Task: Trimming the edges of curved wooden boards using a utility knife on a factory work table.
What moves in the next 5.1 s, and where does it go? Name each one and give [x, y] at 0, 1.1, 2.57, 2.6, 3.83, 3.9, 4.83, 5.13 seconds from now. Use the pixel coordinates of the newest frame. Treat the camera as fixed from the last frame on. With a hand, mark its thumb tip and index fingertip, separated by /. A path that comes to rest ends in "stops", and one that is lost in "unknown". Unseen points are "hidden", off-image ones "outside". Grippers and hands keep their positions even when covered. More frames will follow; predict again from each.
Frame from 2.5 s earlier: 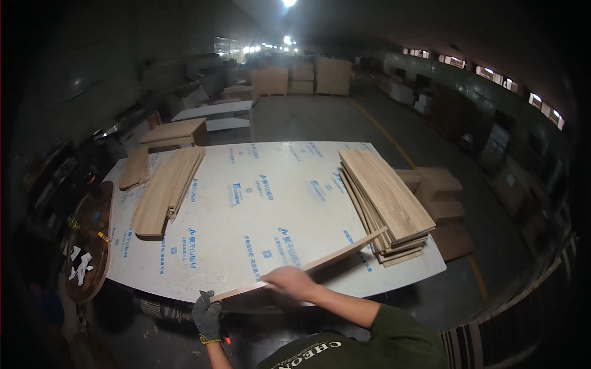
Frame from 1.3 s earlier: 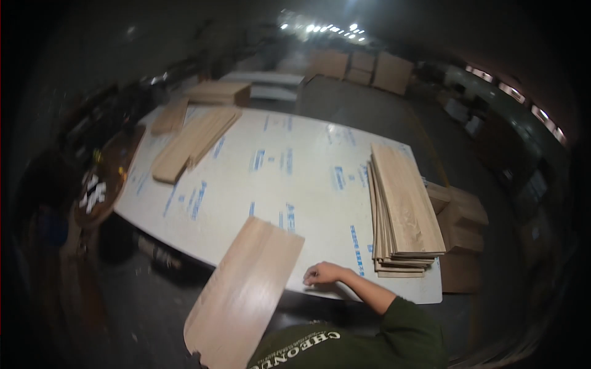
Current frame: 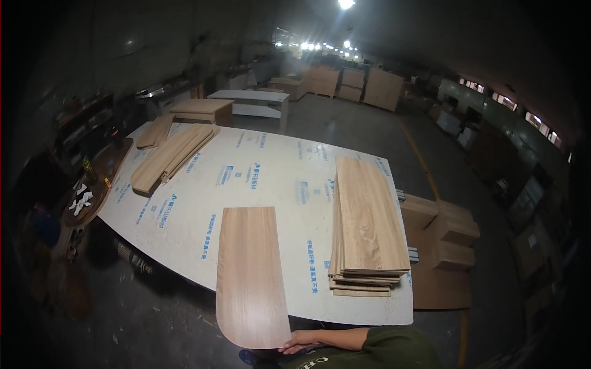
curved wooden board: [251, 275] [235, 265] [221, 259] [222, 259] [229, 260] [229, 260] [232, 261] [211, 261]
orange utility knife: hidden [207, 366] outside outside outside outside outside [213, 366]
left hand: [241, 349]/[240, 347] [219, 365]/outside outside outside outside outside outside [221, 368]/[223, 366]
right hand: [283, 345]/[278, 346] [242, 328]/[240, 331] [221, 315]/[224, 317] [224, 315]/[226, 317] [233, 311]/[236, 315] [233, 311]/[236, 315] [232, 320]/[228, 322] [192, 312]/[189, 320]

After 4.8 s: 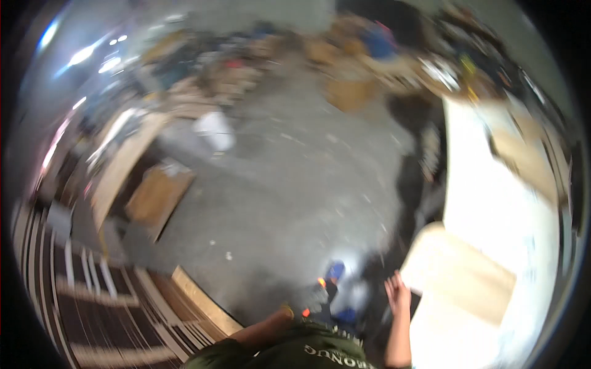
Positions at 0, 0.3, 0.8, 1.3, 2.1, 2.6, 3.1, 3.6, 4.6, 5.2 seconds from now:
curved wooden board: [460, 275] [461, 252] [458, 249] [456, 252] [457, 255] [457, 255] [457, 254] [451, 274] [446, 287] [444, 307]
orange utility knife: [320, 284] [347, 255] [388, 249] [382, 247] [377, 243] [389, 229] [403, 212] [387, 251] [391, 254] [373, 293]
left hand: [319, 290]/[321, 293] [344, 264]/[347, 265] [381, 254]/[389, 239] [374, 251]/[384, 236] [370, 245]/[382, 232] [382, 232]/[393, 219] [399, 215]/[405, 204] [383, 251]/[393, 239] [385, 257]/[393, 245] [367, 295]/[379, 283]
right hand: [398, 275]/[394, 270] [406, 234]/[396, 229] [422, 239]/[406, 229] [419, 236]/[407, 227] [416, 235]/[405, 226] [415, 235]/[405, 228] [413, 237]/[400, 229] [393, 287]/[386, 282] [376, 305]/[375, 303] [370, 346]/[381, 344]

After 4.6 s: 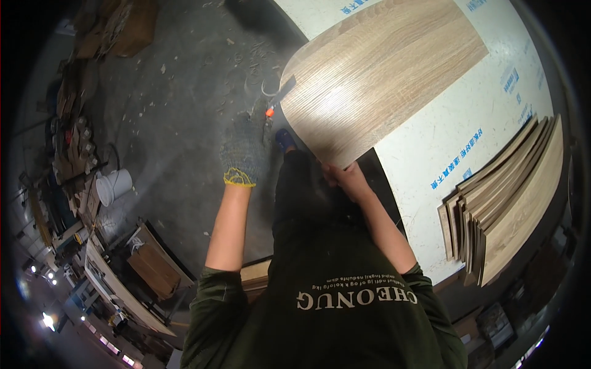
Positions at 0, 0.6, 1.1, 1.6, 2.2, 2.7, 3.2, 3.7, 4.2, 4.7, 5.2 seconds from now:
curved wooden board: [383, 74] [404, 101] [402, 100] [401, 101] [387, 84] [354, 75] [355, 73] [354, 71] [353, 68] [338, 71] [333, 78]
orange utility knife: [271, 112] [303, 164] [301, 156] [314, 106] [315, 120] [299, 149] [296, 123] [289, 82] [285, 46] [267, 65] [260, 71]
left hand: [268, 122]/[262, 101] [299, 173]/[296, 148] [295, 164]/[294, 139] [305, 117]/[307, 94] [312, 130]/[310, 110] [297, 158]/[291, 136] [293, 131]/[288, 108] [287, 91]/[282, 72] [285, 51]/[282, 34] [266, 75]/[258, 59] [260, 78]/[252, 62]
right hand: [324, 166]/[322, 163] [361, 216]/[371, 203] [342, 175]/[336, 145] [344, 178]/[335, 147] [411, 90]/[446, 88] [381, 65]/[411, 53] [376, 67]/[409, 55] [377, 69]/[410, 57] [378, 72]/[411, 58] [364, 75]/[394, 53] [365, 75]/[400, 59]

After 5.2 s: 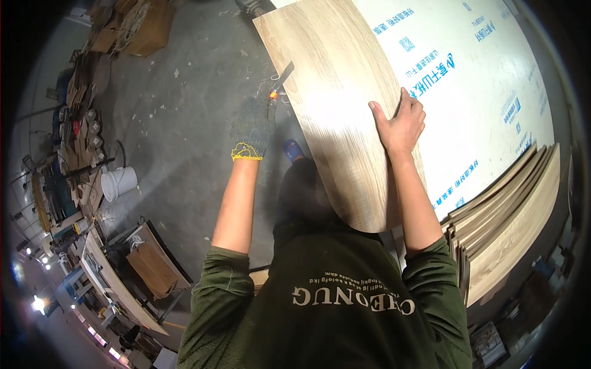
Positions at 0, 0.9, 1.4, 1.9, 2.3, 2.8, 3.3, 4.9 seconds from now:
curved wooden board: [342, 106] [340, 102] [340, 100] [345, 106] [356, 97] [359, 97] [364, 99] [358, 97]
orange utility knife: [273, 95] [252, 53] [241, 40] [263, 213] [284, 107] [245, 38] [254, 24] [276, 168]
left hand: [273, 102]/[267, 85] [252, 59]/[246, 48] [242, 43]/[235, 36] [260, 190]/[261, 192] [279, 111]/[275, 109] [246, 37]/[246, 39] [263, 30]/[267, 28] [318, 174]/[334, 168]
right hand: [371, 105]/[406, 91] [374, 109]/[407, 94] [374, 112]/[407, 96] [375, 107]/[406, 92] [389, 109]/[414, 92] [397, 117]/[418, 99] stops

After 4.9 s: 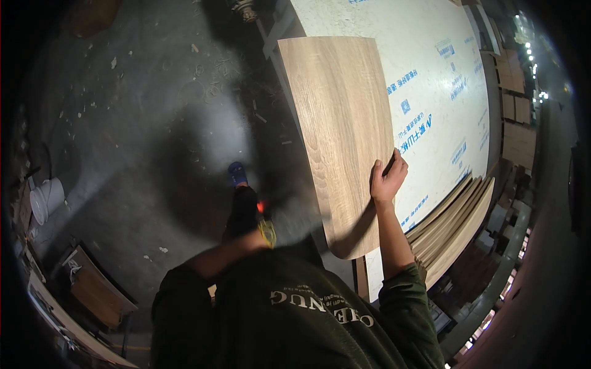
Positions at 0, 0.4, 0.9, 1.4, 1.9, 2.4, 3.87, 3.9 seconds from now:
curved wooden board: [344, 138] [341, 138] [338, 138] [339, 138] [338, 138] [347, 140] [344, 172] [344, 172]
orange utility knife: [268, 210] [262, 175] [255, 125] [250, 77] [255, 132] [263, 192] [305, 275] [304, 276]
left hand: [314, 218]/[328, 213] [306, 147]/[326, 143] [255, 26]/[261, 14] [272, 42]/[274, 34] [286, 72]/[286, 57] [301, 177]/[316, 164] [320, 266]/[314, 261] [324, 273]/[318, 266]
right hand: [378, 163]/[397, 151] [377, 163]/[397, 150] [376, 165]/[396, 152] [377, 165]/[396, 151] [377, 163]/[397, 150] [379, 163]/[398, 151] [363, 189]/[383, 168] [362, 189]/[382, 167]

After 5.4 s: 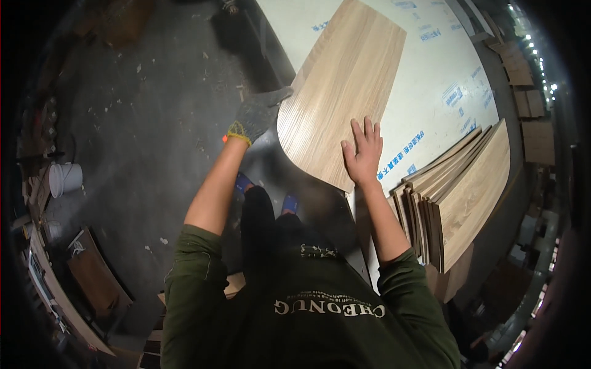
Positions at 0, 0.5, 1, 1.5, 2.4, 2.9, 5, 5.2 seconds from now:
curved wooden board: [344, 97] [332, 83] [329, 77] [342, 70] [360, 59] [320, 72] [312, 60] [312, 60]
orange utility knife: [230, 135] [235, 158] [240, 180] [206, 152] hidden hidden [172, 168] [149, 168]
left hand: [276, 108]/[287, 92] [256, 164]/[257, 152] [274, 166]/[278, 155] [239, 106]/[245, 89] [239, 110]/[236, 93] [284, 173]/[278, 167] [177, 175]/[180, 163] [149, 172]/[155, 170]
right hand: [342, 145]/[353, 124] [325, 128]/[338, 105] [332, 119]/[338, 94] unknown

